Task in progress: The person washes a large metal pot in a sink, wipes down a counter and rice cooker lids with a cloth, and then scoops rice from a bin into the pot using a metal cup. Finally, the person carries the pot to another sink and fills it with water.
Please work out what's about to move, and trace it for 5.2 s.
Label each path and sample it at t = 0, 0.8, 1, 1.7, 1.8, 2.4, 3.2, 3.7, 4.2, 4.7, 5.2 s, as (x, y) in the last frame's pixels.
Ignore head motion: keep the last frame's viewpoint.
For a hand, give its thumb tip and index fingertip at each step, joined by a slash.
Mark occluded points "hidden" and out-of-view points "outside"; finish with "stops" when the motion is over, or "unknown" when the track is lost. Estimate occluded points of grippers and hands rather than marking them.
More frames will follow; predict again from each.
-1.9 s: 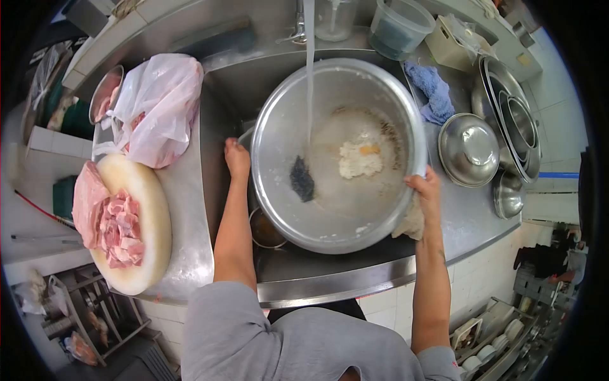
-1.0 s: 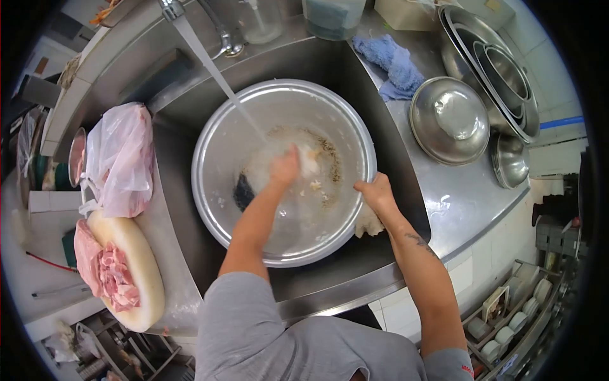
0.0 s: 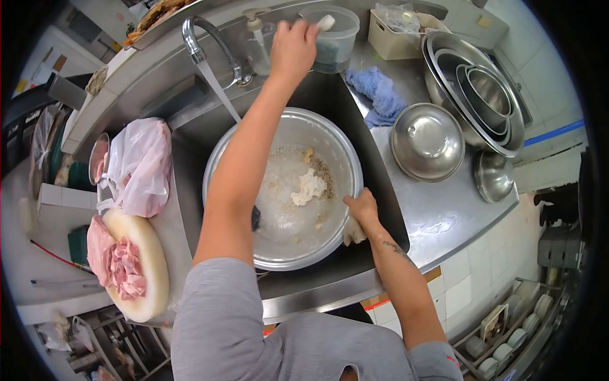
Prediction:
large metal pot: (285, 189) (285, 189) (287, 189) (319, 181) (320, 180) (318, 181) (300, 180) (287, 182) (294, 188) (281, 187) (279, 186)
large clump of leftover rice: (308, 187) (295, 227) (320, 149) (410, 21) stops
small scrap of rice crust: (308, 154) (308, 154) (308, 154) (308, 154) (308, 154) (308, 154) (308, 154) (300, 150) (365, 26) (415, 80) (415, 80)
left hand: (315, 34)/(308, 36) (300, 225)/(299, 215) (315, 147)/(311, 133) (332, 39)/(330, 34) (333, 39)/(329, 34) (332, 36)/(326, 34) (347, 4)/outside (310, 159)/(307, 149) (373, 35)/(365, 32) (285, 177)/(278, 167) (276, 165)/(270, 160)
right hand: (346, 199)/(361, 195) (346, 199)/(358, 195) (347, 199)/(356, 194) (351, 188)/(362, 187) (350, 188)/(361, 186) (352, 186)/(364, 180) (350, 186)/(363, 183) (350, 185)/(361, 182) (355, 174)/(361, 177) (351, 180)/(360, 179) (347, 183)/(357, 179)

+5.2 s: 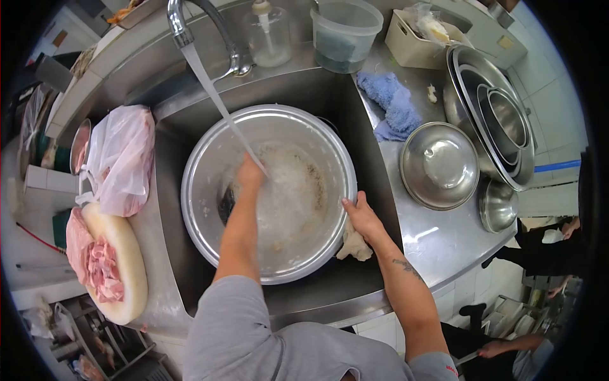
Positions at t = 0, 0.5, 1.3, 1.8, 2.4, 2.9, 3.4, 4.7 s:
left hand: (268, 166)/(262, 160) (270, 195)/(258, 182) (288, 210)/(279, 197) (223, 196)/(220, 192) (331, 208)/(324, 198) (313, 210)/(316, 197) (296, 219)/(294, 203) (314, 227)/(318, 216)

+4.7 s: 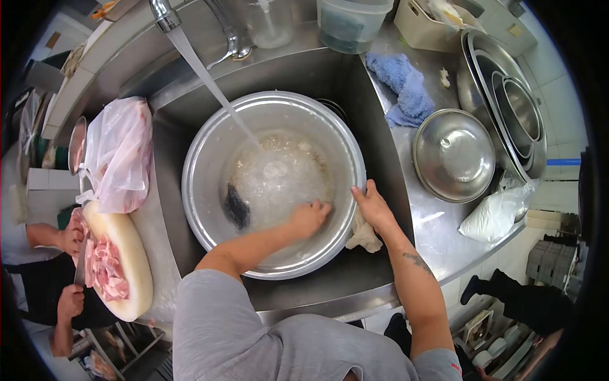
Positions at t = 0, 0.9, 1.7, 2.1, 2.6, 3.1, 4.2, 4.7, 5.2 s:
dark scouring pad: (236, 207) (236, 207) (236, 207) (236, 207) (236, 207) (236, 207) (236, 207) (236, 207) (328, 193)
left hand: (322, 215)/(326, 204) (303, 170)/(299, 158) (246, 157)/(244, 150) (284, 197)/(277, 187) (289, 178)/(289, 170) (305, 241)/(302, 233) (332, 151)/(329, 153) outside (333, 199)/(332, 192)

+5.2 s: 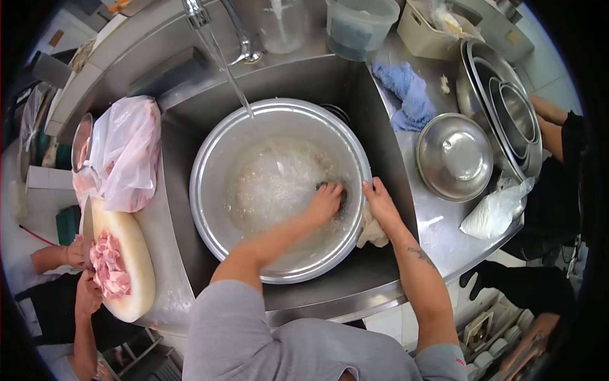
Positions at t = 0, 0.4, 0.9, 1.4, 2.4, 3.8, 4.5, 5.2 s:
large metal pot: (281, 190) (281, 189) (295, 200) (305, 216) (292, 190) (287, 186) stops
dark scouring pad: (335, 194) (247, 163) (335, 154) (323, 174) (304, 204) (304, 222) (289, 238) (316, 147)
beige rag: (372, 230) (370, 229) (380, 241) (384, 239) (378, 224) (368, 225) stops
left hand: (338, 201)/(337, 194) (246, 174)/(243, 167) (331, 151)/(323, 137) (225, 165)/(218, 147) (296, 199)/(297, 190) (330, 226)/(338, 220) (289, 233)/(287, 232) (314, 152)/(314, 149)
right hand: (365, 183)/(370, 180) (365, 182)/(364, 183) (364, 199)/(361, 187) (273, 296)/(276, 281) (367, 185)/(365, 177) (356, 182)/(355, 178) stops

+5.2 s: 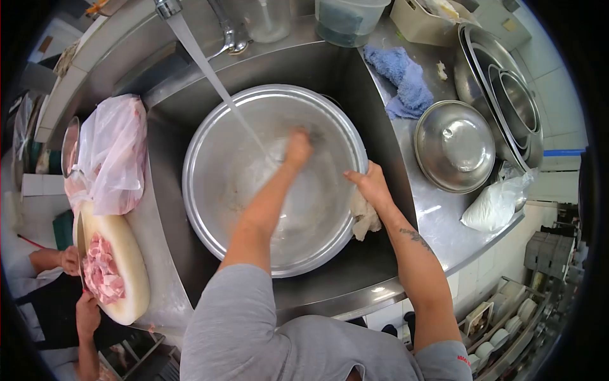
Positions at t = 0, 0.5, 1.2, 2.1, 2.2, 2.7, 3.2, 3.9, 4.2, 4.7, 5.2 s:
dark scouring pad: (308, 138) (286, 185) (249, 164) (232, 197) (259, 228) (295, 130) (261, 156) (244, 197) (253, 221) (329, 189) (328, 186)
left hand: (306, 144)/(306, 140) (268, 176)/(267, 167) (248, 166)/(243, 165) (246, 205)/(242, 201) (277, 229)/(273, 227) (295, 135)/(292, 136) (261, 154)/(260, 149) (249, 198)/(242, 187) (253, 203)/(245, 199) (322, 196)/(329, 189) (322, 188)/(324, 185)

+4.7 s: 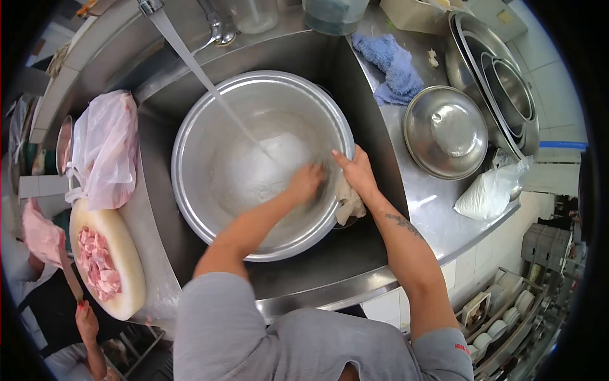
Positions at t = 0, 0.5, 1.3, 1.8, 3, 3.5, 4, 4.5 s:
dark scouring pad: (321, 177) (319, 175) (292, 222) (281, 219) (254, 138) (302, 121) (295, 214) (226, 176)
left hand: (313, 184)/(320, 177) (313, 176)/(315, 174) (294, 216)/(291, 214) (273, 206)/(267, 203) (252, 141)/(252, 133) (295, 133)/(298, 124) (295, 217)/(292, 214) (227, 162)/(221, 161)

